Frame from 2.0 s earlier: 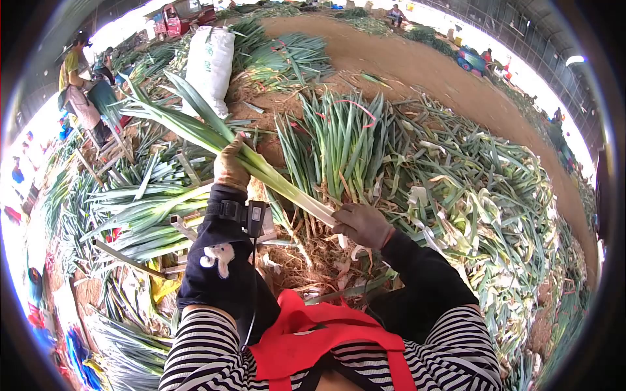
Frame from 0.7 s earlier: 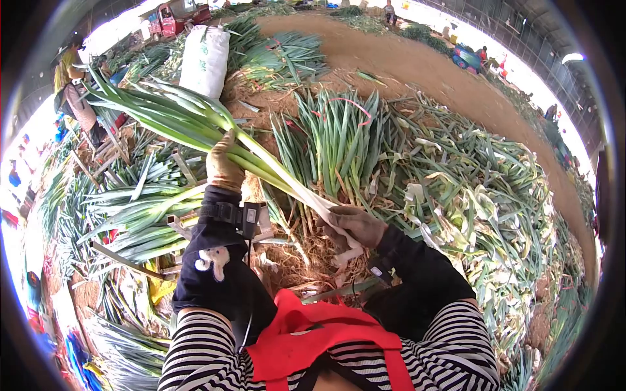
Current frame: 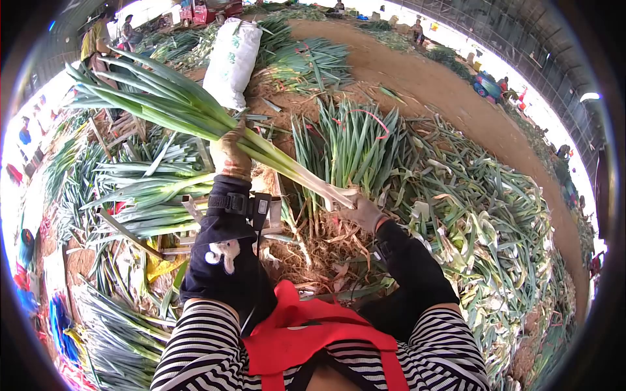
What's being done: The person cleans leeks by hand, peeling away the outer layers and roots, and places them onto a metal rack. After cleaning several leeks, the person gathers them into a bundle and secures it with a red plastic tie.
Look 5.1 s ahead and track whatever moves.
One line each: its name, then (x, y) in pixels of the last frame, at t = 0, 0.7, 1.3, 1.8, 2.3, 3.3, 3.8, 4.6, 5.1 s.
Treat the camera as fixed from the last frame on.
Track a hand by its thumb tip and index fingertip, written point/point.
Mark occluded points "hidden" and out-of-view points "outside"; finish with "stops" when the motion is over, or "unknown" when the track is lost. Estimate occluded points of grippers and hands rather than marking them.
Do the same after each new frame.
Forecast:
bunch of peeled leeks: (225, 131) (69, 281) outside hidden hidden hidden hidden hidden hidden
single leek with a curved stem: hidden hidden hidden hidden hidden hidden hidden (350, 191) (365, 190)
left hand: (241, 122)/(241, 119) (77, 271)/(72, 268) unknown
right hand: (340, 212)/(345, 205) (339, 231)/(340, 233) (337, 223)/(333, 223) (357, 238)/(357, 235) (376, 240)/(381, 242) (348, 263)/(352, 263) (464, 162)/(476, 156) (334, 210)/(352, 210) (370, 198)/(358, 203)

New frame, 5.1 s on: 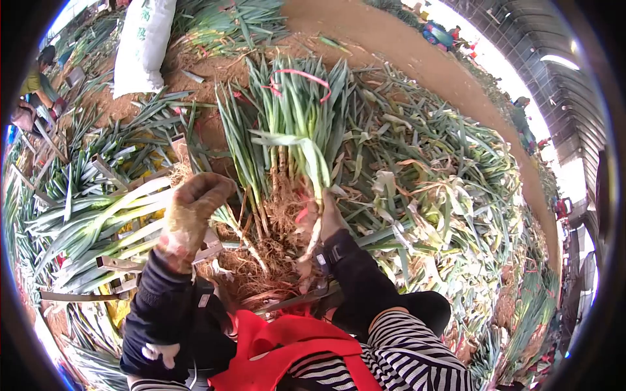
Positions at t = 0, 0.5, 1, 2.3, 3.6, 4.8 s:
single leek with a curved stem: (318, 181) (286, 183) (287, 187) (211, 171) (273, 185) (212, 177)
left hand: (223, 186)/(229, 185) (312, 190)/(311, 183) (287, 201)/(306, 202) (185, 138)/(224, 143) (281, 191)/(287, 179) (187, 165)/(239, 138)
right hand: (326, 191)/(311, 199) (309, 232)/(296, 225) (294, 221)/(286, 204) (445, 192)/(473, 173) (308, 197)/(292, 193) (275, 241)/(281, 228)

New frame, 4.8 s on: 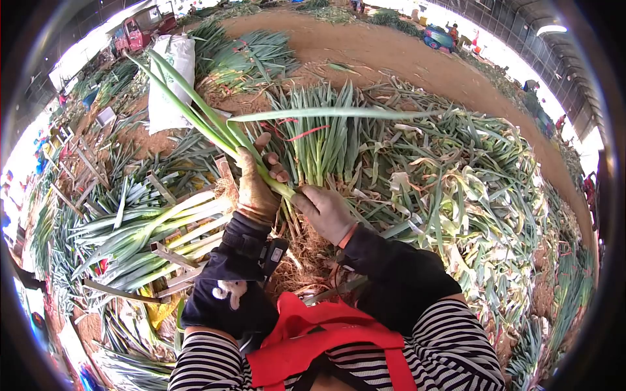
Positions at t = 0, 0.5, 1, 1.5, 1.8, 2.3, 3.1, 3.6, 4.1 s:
single leek with a curved stem: (252, 160) (257, 170) (211, 167) (257, 174) (261, 173) (226, 169) (203, 177) (258, 166) (261, 164)
left hand: (238, 150)/(267, 137) (228, 157)/(279, 145) (189, 149)/(216, 143) (259, 155)/(250, 153) (273, 160)/(254, 153) (230, 147)/(223, 156) (182, 156)/(190, 163) (243, 142)/(262, 135) (257, 147)/(269, 141)
right hand: (295, 202)/(300, 196) (290, 226)/(283, 225) (363, 208)/(370, 199) (298, 215)/(292, 181) (292, 204)/(294, 186) (297, 226)/(299, 215) (376, 206)/(378, 198) (312, 222)/(312, 214) (304, 221)/(305, 216)

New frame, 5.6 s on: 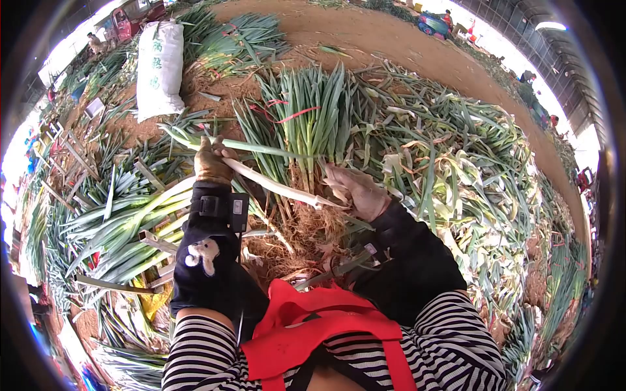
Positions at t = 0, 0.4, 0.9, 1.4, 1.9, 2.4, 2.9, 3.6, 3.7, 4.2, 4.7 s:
single leek with a curved stem: (220, 157) (200, 153) (210, 158) (201, 157) (216, 155) (222, 160) (229, 167) (265, 179) (273, 182) (245, 163) (189, 187)
small bunch of unpeeled leeks: hidden hidden (320, 154) (310, 151) (341, 164) (348, 149) (345, 167) (334, 176) (336, 173) (344, 191) (338, 178)
red plastic tie: (298, 113) (298, 113) (298, 113) (298, 113) (298, 113) (298, 113) (298, 113) (298, 113) (298, 113) (298, 113) (337, 166)
left hand: (202, 136)/(220, 136) (182, 133)/(199, 133) (200, 134)/(214, 131) (200, 141)/(214, 145) (218, 135)/(230, 140) (226, 140)/(232, 139) (238, 147)/(241, 150) (280, 179)/(278, 175) (288, 186)/(286, 182) (256, 155)/(254, 151) (191, 175)/(191, 178)
right hand: (334, 191)/(325, 173) (432, 140)/(442, 135) (328, 196)/(336, 195) (306, 191)/(316, 190) (332, 228)/(328, 223) (345, 191)/(341, 181) (337, 220)/(337, 219) (321, 218)/(317, 218) (330, 210)/(324, 212) (331, 265)/(329, 259) (317, 179)/(328, 166)

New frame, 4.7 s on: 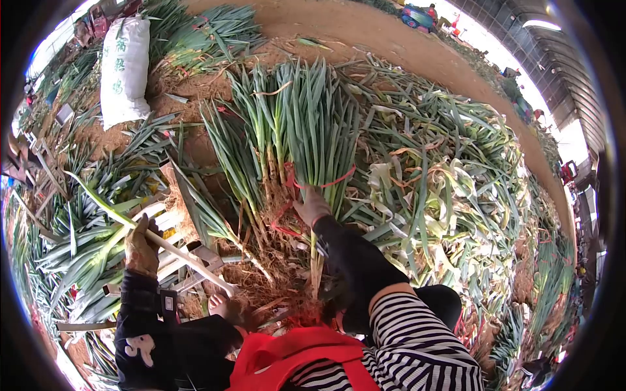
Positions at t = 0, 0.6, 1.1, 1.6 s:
single leek with a curved stem: (145, 232) (167, 210) (168, 221) (168, 221)
small bunch of unpeeled leeks: (320, 200) (323, 189) (337, 214) (293, 228)
red plastic tie: (318, 185) (301, 132) (367, 173) (326, 267)
left hand: (145, 216)/(147, 218) (168, 213)/(169, 214) (261, 204)/(256, 182) (310, 216)/(317, 204)
right hand: (295, 203)/(308, 186) (336, 148)/(333, 158) (405, 149)/(410, 174) (366, 180)/(358, 185)

